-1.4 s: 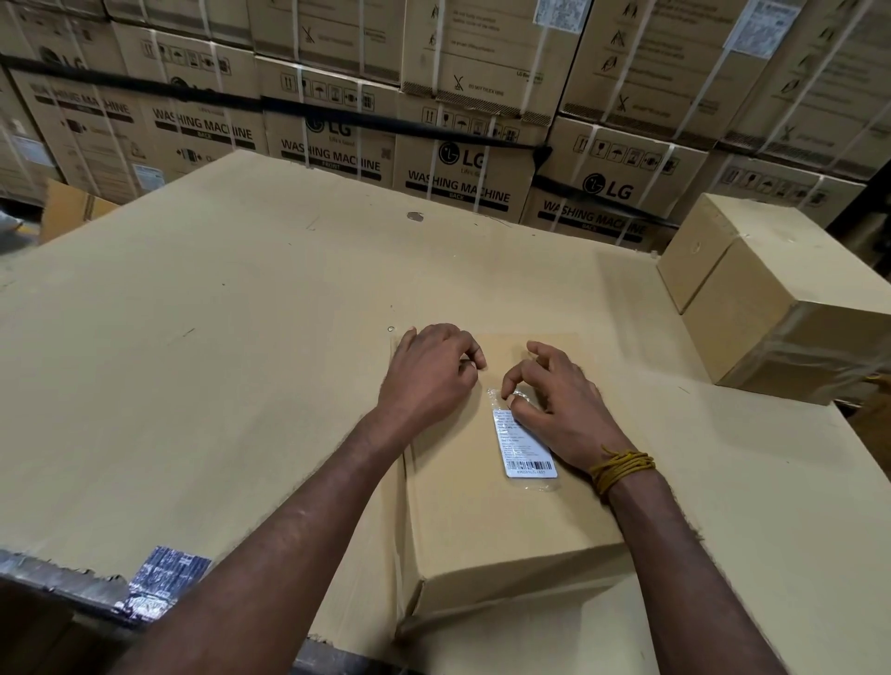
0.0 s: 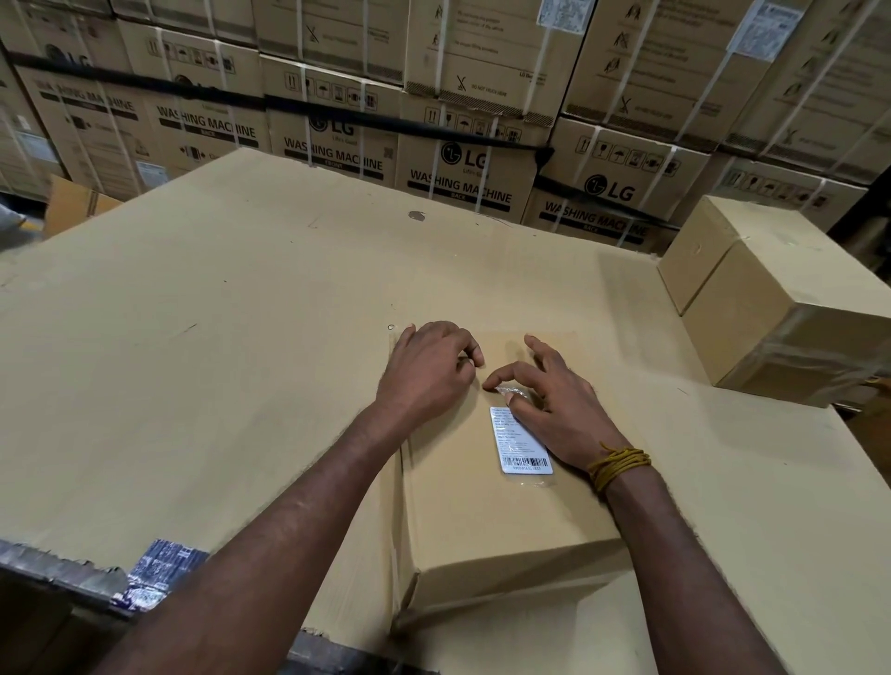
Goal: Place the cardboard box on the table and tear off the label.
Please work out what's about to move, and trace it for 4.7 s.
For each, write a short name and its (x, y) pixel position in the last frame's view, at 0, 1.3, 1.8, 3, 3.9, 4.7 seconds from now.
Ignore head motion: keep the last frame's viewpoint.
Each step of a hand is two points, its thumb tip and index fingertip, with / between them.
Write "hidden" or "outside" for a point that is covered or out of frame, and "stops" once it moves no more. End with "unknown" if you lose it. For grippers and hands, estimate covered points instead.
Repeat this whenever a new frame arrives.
right hand: (511, 397)/(486, 386) (513, 398)/(510, 392) (511, 396)/(519, 390) (506, 402)/(514, 381) (507, 398)/(491, 389) (505, 397)/(486, 384)

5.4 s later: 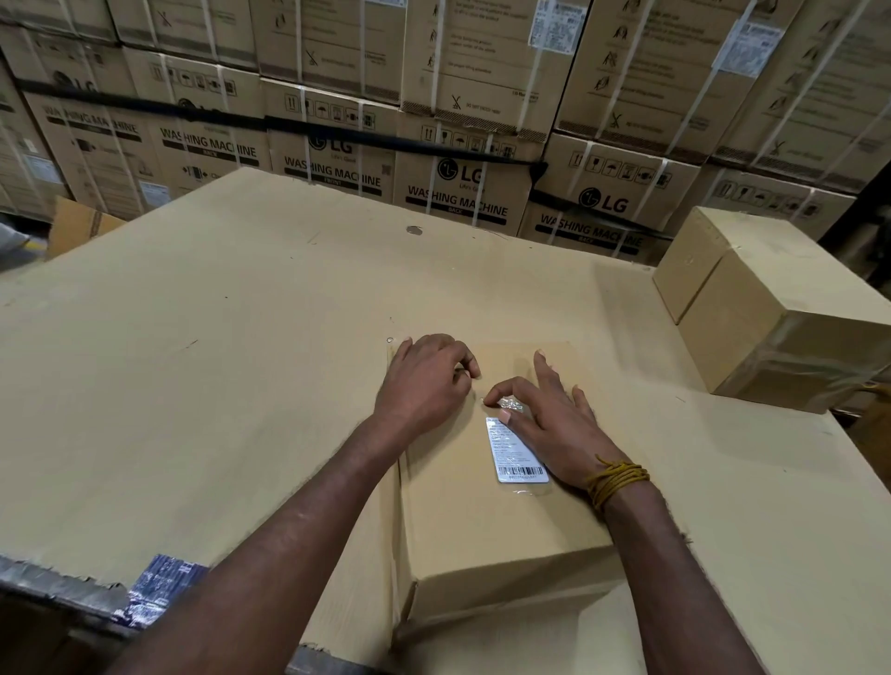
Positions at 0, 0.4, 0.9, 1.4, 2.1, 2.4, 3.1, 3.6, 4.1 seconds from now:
right hand: (500, 406)/(485, 399) (500, 406)/(486, 396) (500, 406)/(490, 395) (506, 410)/(506, 385) (512, 413)/(521, 405) (509, 414)/(520, 405) (507, 410)/(498, 395) (507, 401)/(501, 395) (518, 398)/(514, 402)

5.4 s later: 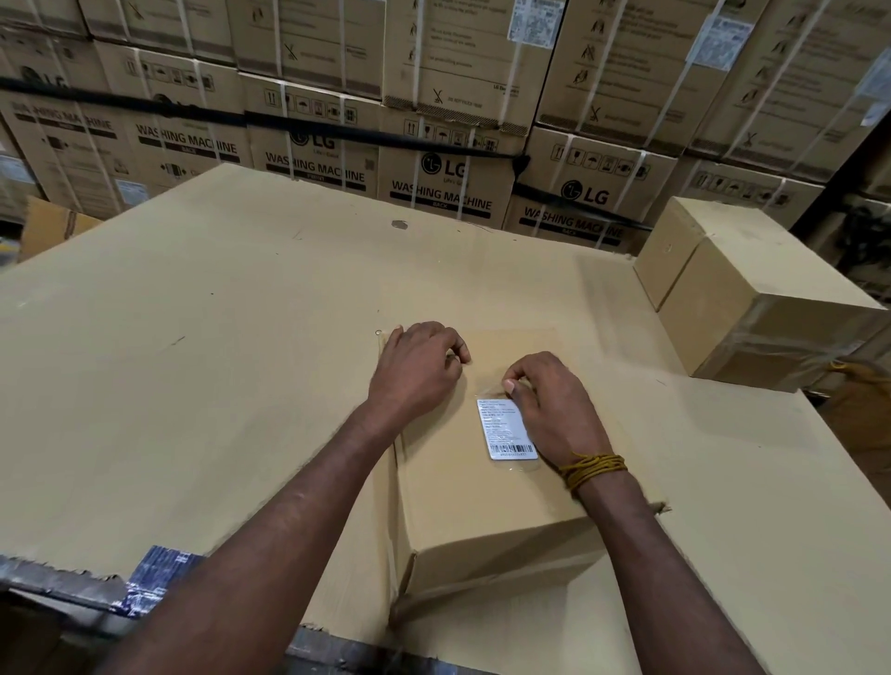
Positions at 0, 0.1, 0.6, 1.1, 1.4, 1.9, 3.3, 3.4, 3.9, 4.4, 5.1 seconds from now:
white barcode label with tape: (507, 429) (506, 430) (506, 428) (505, 428) (510, 423) (514, 396) (443, 324) (447, 328) (453, 341) stops
left hand: (450, 355)/(465, 358) (450, 356)/(465, 358) (450, 355)/(465, 359) (450, 354)/(464, 357) (450, 355)/(464, 358) (453, 358)/(466, 362) (432, 319)/(446, 314) (438, 323)/(451, 320) (441, 325)/(461, 315) (447, 326)/(459, 316) (450, 330)/(463, 319)
right hand: (513, 383)/(509, 387) (514, 382)/(510, 385) (506, 397)/(511, 378) (513, 382)/(509, 385) (522, 374)/(519, 380) (517, 386)/(545, 330) (434, 486)/(439, 413) (467, 450)/(472, 390) (472, 443)/(473, 388) (480, 414)/(497, 368) (473, 483)/(466, 416)

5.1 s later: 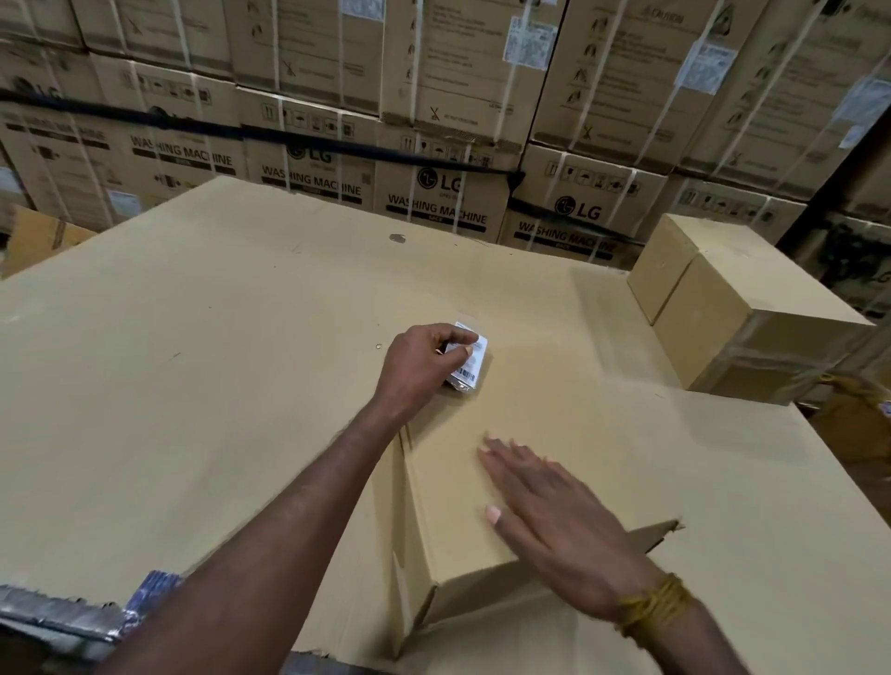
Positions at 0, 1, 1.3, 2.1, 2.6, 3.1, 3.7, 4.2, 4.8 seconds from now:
right hand: (492, 505)/(480, 436) (460, 463)/(473, 408) (474, 518)/(479, 441) (469, 433)/(487, 387) (487, 425)/(508, 383) (466, 430)/(493, 387) (441, 475)/(459, 413) (438, 499)/(438, 428) (533, 405)/(550, 375)

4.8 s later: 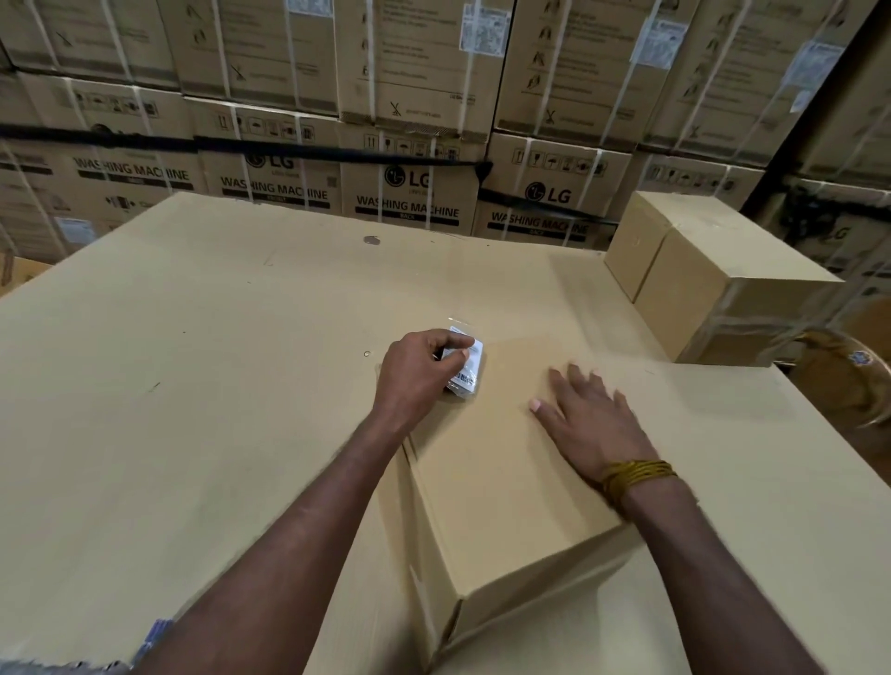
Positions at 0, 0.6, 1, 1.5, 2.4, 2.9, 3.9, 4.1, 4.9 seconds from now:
plain cardboard box: (525, 476) (521, 475) (516, 476) (529, 483) (814, 440) (823, 384) (801, 357) stops
white barcode label with tape: (464, 363) (460, 360) (449, 353) (472, 455) (728, 397) (751, 353) (762, 357) (751, 418) outside
left hand: (459, 352)/(471, 342) (458, 352)/(471, 342) (456, 348)/(469, 338) (538, 447)/(550, 438) (849, 392)/(859, 391) (855, 342)/(862, 342) (879, 363)/(883, 359) (887, 439)/(887, 438) outside
right hand: (537, 400)/(548, 367) (470, 499)/(449, 442) (524, 499)/(502, 447) (618, 478)/(617, 442) outside/(886, 422) outside (887, 364)/(884, 369) outside outside

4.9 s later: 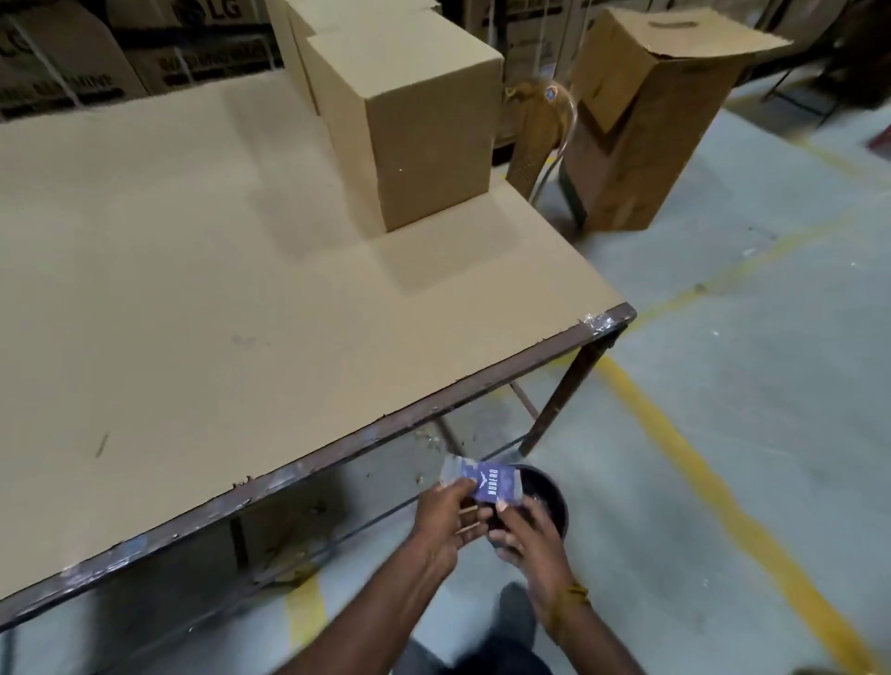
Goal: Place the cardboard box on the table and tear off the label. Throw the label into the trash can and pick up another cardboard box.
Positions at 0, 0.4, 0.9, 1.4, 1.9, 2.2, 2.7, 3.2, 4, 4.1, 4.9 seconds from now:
white barcode label with tape: (483, 482) (512, 544) (516, 538) (518, 519) (518, 519) (518, 519) hidden hidden hidden hidden hidden
left hand: (475, 485)/(481, 487) (526, 522)/(527, 524) (532, 519)/(536, 524) (524, 539)/(522, 537) (490, 523)/(490, 520) (398, 584)/(399, 577) outside outside unknown
right hand: (497, 510)/(502, 498) (538, 537)/(531, 538) (540, 530)/(535, 528) (539, 547)/(536, 551) (501, 527)/(498, 529) (427, 577)/(426, 577) outside outside unknown

